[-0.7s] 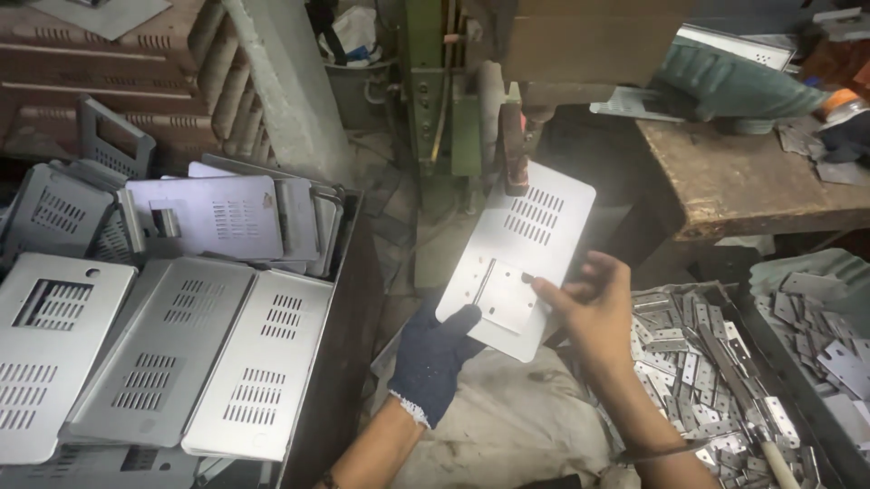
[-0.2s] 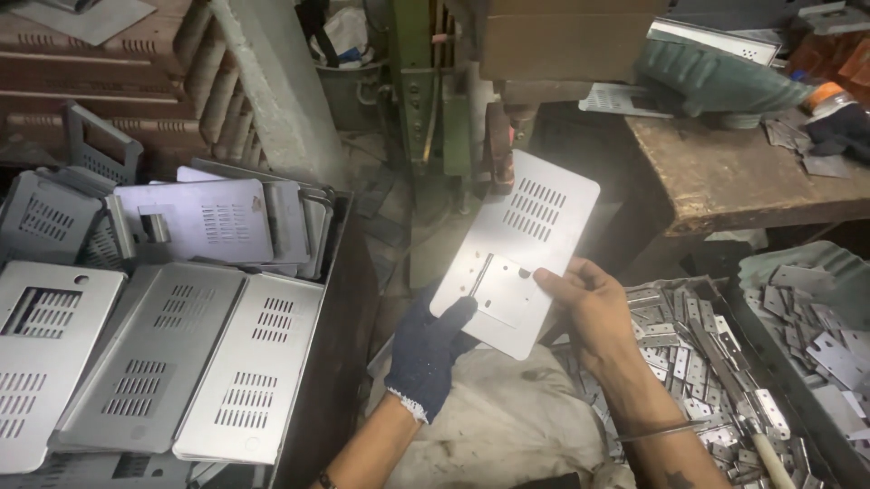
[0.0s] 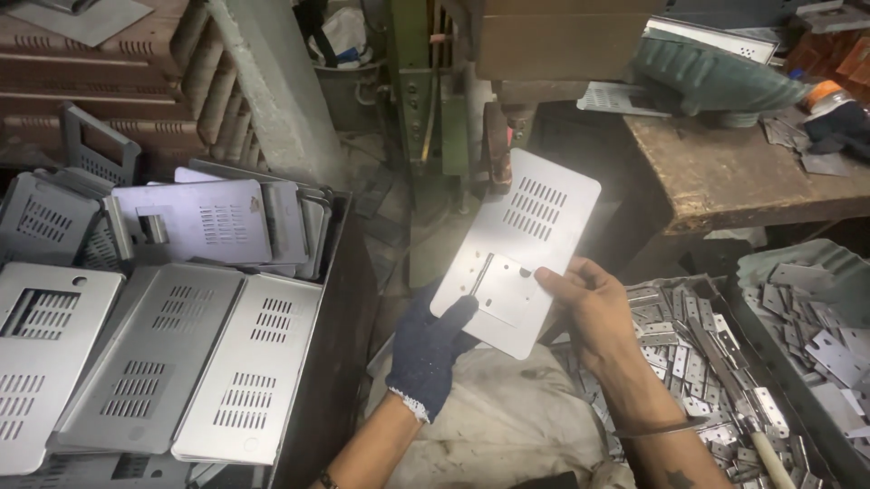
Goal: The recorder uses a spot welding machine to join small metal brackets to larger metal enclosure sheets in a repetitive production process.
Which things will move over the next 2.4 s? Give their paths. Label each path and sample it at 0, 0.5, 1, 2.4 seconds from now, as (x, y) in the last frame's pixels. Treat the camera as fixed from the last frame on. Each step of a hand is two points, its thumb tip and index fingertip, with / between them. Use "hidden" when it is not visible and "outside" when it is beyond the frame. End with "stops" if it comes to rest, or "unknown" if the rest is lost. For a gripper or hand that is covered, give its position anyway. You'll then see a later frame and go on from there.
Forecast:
silver vented metal sheet with bracket: (517, 251) (520, 252) (519, 252) (569, 211)
left hand: (470, 302)/(465, 277) (473, 301)/(468, 278) (472, 300)/(467, 278) (516, 256)/(508, 235)
right hand: (543, 273)/(547, 262) (546, 275)/(552, 265) (545, 275)/(550, 265) (599, 235)/(606, 221)

